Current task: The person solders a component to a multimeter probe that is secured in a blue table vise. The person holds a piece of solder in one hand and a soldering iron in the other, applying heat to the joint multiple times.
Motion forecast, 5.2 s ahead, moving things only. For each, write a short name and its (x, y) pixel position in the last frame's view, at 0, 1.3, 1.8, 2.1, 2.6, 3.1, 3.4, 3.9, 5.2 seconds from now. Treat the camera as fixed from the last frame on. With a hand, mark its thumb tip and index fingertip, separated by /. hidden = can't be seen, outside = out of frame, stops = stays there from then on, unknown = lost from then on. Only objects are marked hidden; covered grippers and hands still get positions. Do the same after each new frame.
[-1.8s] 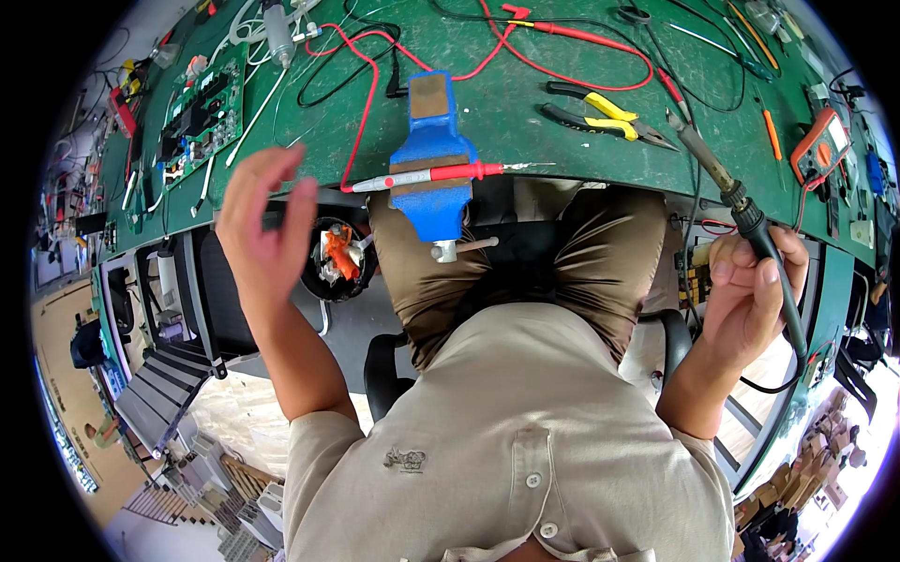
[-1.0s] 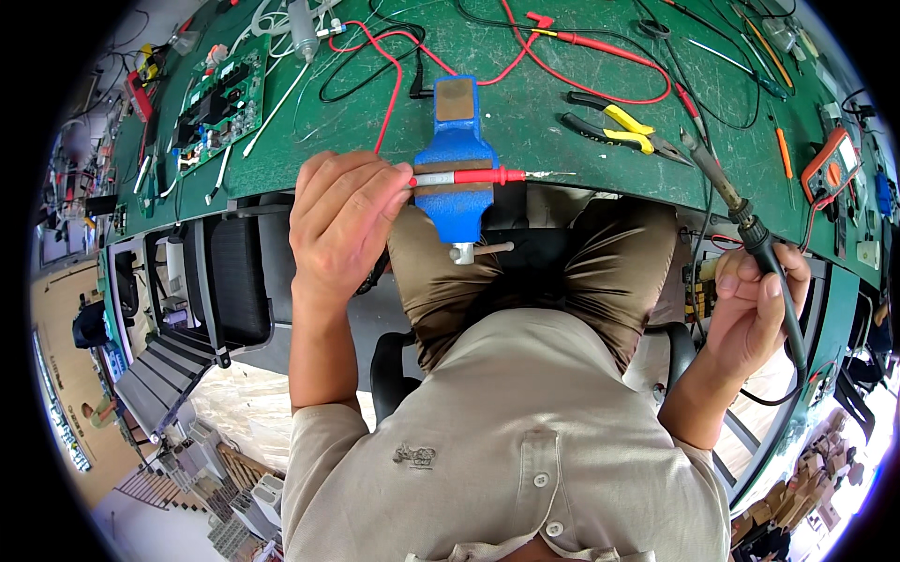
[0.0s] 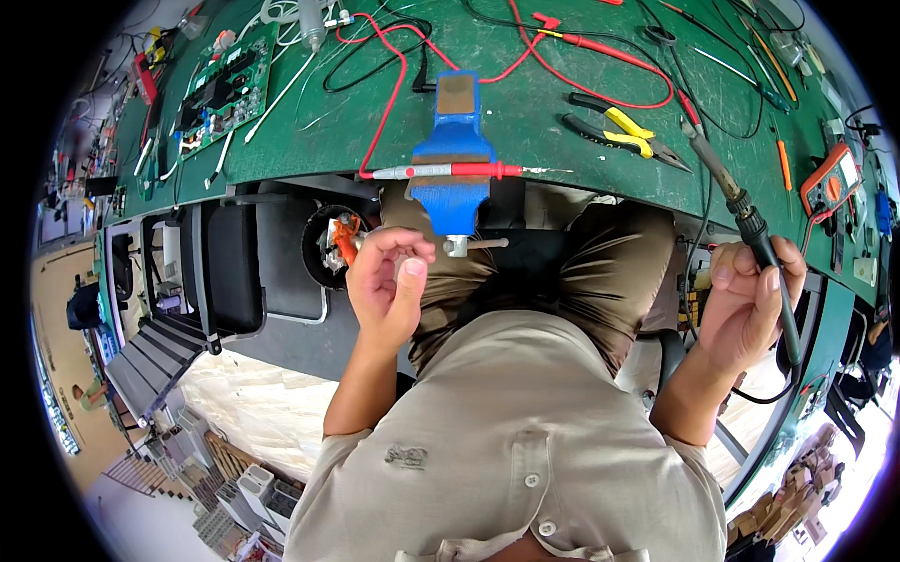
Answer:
black-handled soldering iron: (748, 221) (660, 287) (621, 303) (616, 302) (625, 290) (620, 284) (618, 282) (626, 273) (636, 272)
red and grey multimeter probe: (451, 170) (457, 184) (451, 200) (455, 200) (459, 190) (465, 191) (468, 190) (478, 186) (479, 183)
left hand: (410, 254)/(411, 237) (415, 186)/(405, 161) (409, 190)/(402, 164) (413, 190)/(406, 163) (417, 185)/(405, 163) (421, 188)/(407, 164) (422, 190)/(409, 164) stops
right hand: (778, 281)/(778, 235) (661, 351)/(704, 315) (605, 358)/(654, 325) (601, 360)/(652, 333) (608, 355)/(663, 323) (607, 342)/(659, 315) (609, 339)/(661, 310) (633, 332)/(677, 308) (646, 330)/(691, 308)

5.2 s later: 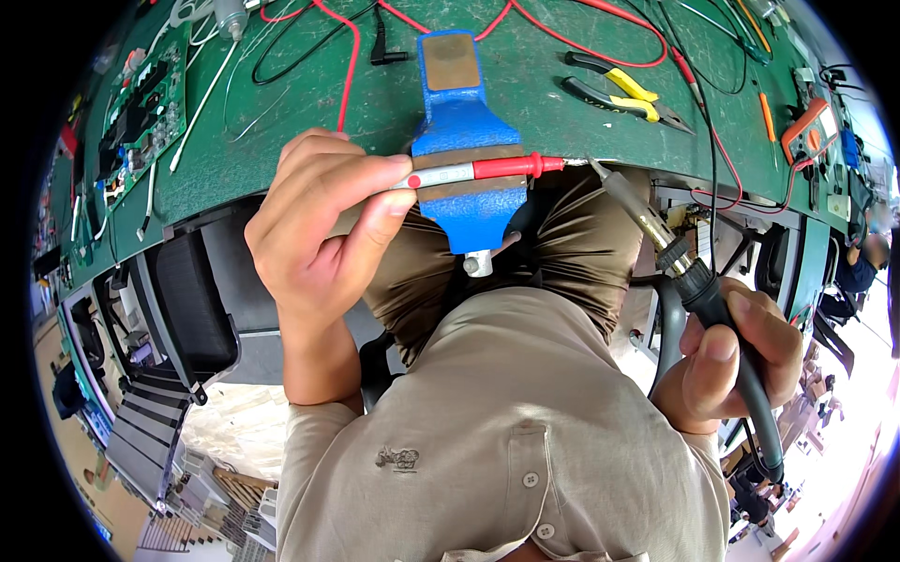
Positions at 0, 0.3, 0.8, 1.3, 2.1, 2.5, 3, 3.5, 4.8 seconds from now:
black-handled soldering iron: (686, 271) (700, 276) (747, 279) (751, 273) (787, 150) (742, 91) (704, 96) (695, 98) hidden
red and grey multimeter probe: (474, 170) (476, 169) (461, 171) (447, 179) (459, 174) (455, 168) (458, 171) stops
left hand: (419, 190)/(397, 158) (418, 189)/(398, 157) (409, 186)/(389, 164) (400, 192)/(380, 173) (404, 195)/(385, 171) (397, 195)/(385, 165) (402, 194)/(386, 166) stops
right hand: (708, 338)/(739, 304) (724, 345)/(751, 314) (777, 359)/(788, 311) (776, 346)/(790, 300) (843, 197)/(824, 152) (799, 107)/(755, 65) (768, 87)/(715, 58) (737, 76)/(705, 61) unknown

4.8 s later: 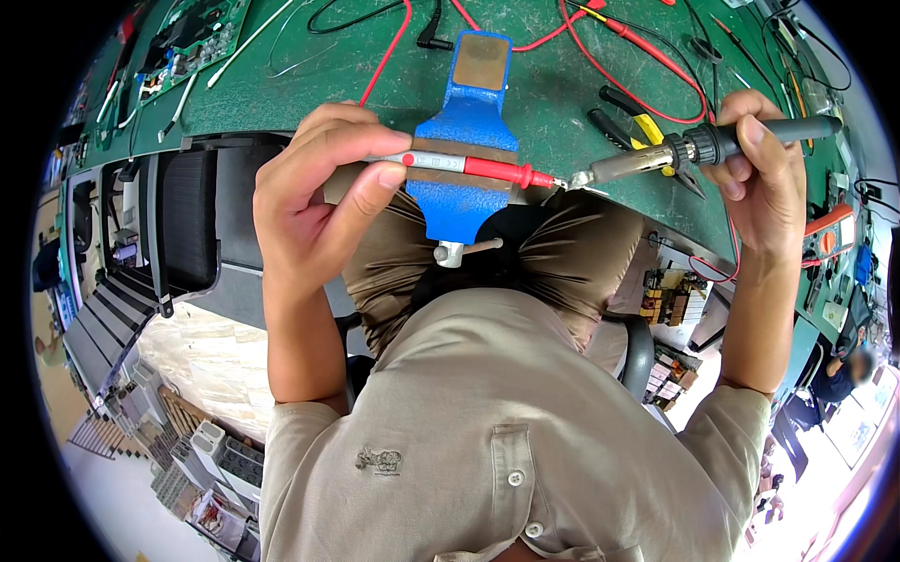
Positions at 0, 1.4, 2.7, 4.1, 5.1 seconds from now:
black-handled soldering iron: hidden (710, 140) (790, 182) (796, 182) (772, 233)
left hand: (405, 170)/(399, 140) (404, 173)/(397, 142) (400, 169)/(395, 141) (392, 159)/(387, 130) (393, 138)/(401, 112)

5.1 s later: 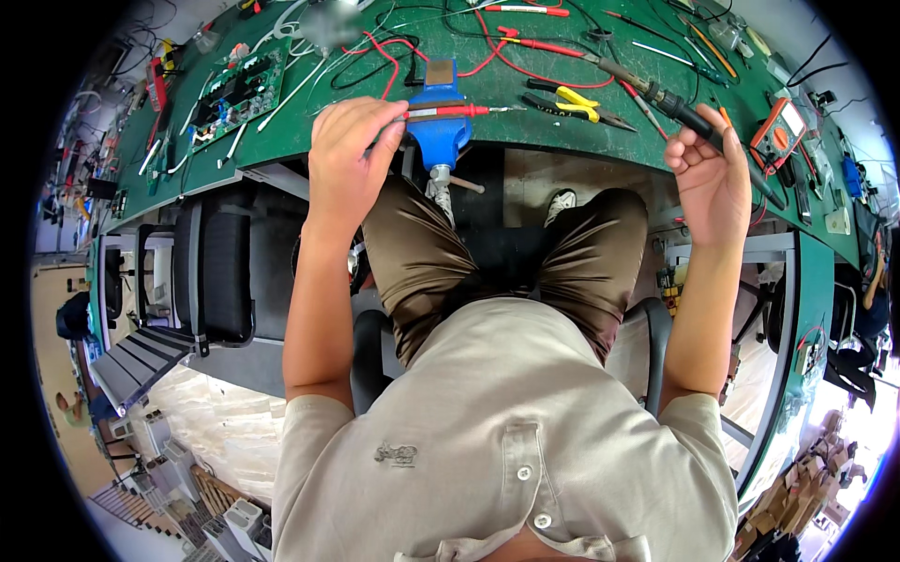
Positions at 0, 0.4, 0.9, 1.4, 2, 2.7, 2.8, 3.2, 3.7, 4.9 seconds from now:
black-handled soldering iron: (678, 110) (669, 109) (686, 80) outside outside hidden hidden hidden hidden hidden
metal handle of the blue vise: (461, 183) (461, 183) (461, 183) (461, 183) (461, 183) (461, 183) (461, 183) (461, 183) (461, 183) (441, 173)
left hand: (397, 124)/(399, 107) (398, 126)/(400, 112) (381, 145)/(384, 117) (311, 121)/(301, 107) (324, 122)/(311, 106) (334, 116)/(321, 99) (330, 118)/(319, 103) (317, 113)/(322, 104) (391, 138)/(399, 115) (399, 125)/(401, 107)
right hand: (734, 132)/(694, 106) (731, 141)/(693, 112) (762, 127)/(707, 88) outside outside outside outside outside (505, 230)/(498, 229) (453, 170)/(407, 215)

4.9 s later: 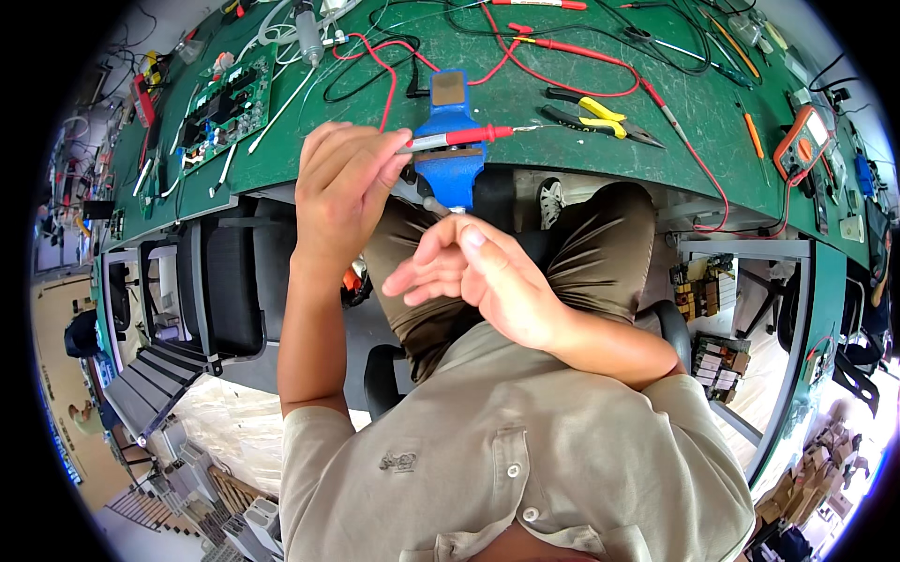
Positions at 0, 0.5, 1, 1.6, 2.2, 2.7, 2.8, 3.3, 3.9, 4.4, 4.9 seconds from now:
metal handle of the blue vise: (458, 215) (457, 223) (459, 225) (456, 226) (418, 222) (409, 214) (419, 213) (423, 222) (433, 227) (430, 265) (438, 238)
left hand: (406, 153)/(406, 134) (405, 149)/(395, 140) (408, 161)/(403, 149) (410, 158)/(402, 147) (410, 159)/(401, 148) (401, 152)/(396, 139) (371, 156)/(364, 144) (453, 231)/(436, 215) (461, 224)/(443, 226) (472, 255)/(446, 239) (479, 232)/(455, 237)
right hand: (473, 218)/(423, 265) (485, 245)/(479, 282) (472, 221)/(452, 214) (452, 241)/(449, 227) (417, 204)/(351, 244) (443, 195)/(371, 232) (446, 201)/(373, 231) (522, 293)/(510, 302) outside outside unknown

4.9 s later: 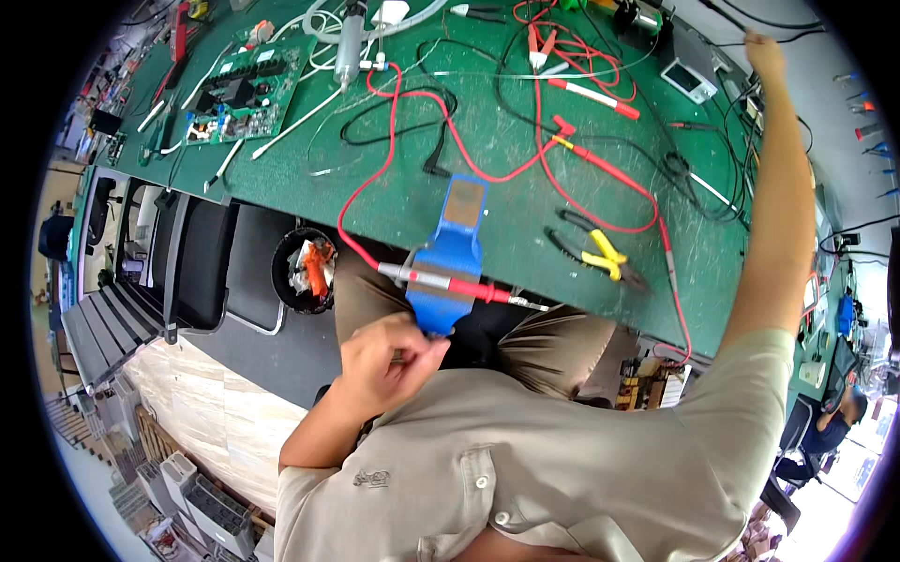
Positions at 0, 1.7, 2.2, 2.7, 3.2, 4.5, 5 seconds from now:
black-handled soldering iron: (734, 22) (796, 416) (731, 327) (703, 360) (659, 378) (629, 371) (602, 371)
metal handle of the blue vise: (408, 353) (437, 341) stops
thin silver solder wire: (326, 170) (326, 170) (326, 170) (345, 153) (425, 260) (475, 299) (465, 295)
left hand: (445, 348)/(423, 352) (790, 423)/(802, 409) (298, 133)/(309, 94) (315, 175)/(326, 162) (377, 259)/(382, 248) (434, 284)/(442, 280) (426, 281)/(430, 273)
right hand: (744, 28)/(750, 38) (736, 358)/(795, 338) (745, 376)/(760, 355) (716, 417)/(735, 376) (681, 420)/(687, 392) (663, 416)/(667, 389) (633, 411)/(646, 384)

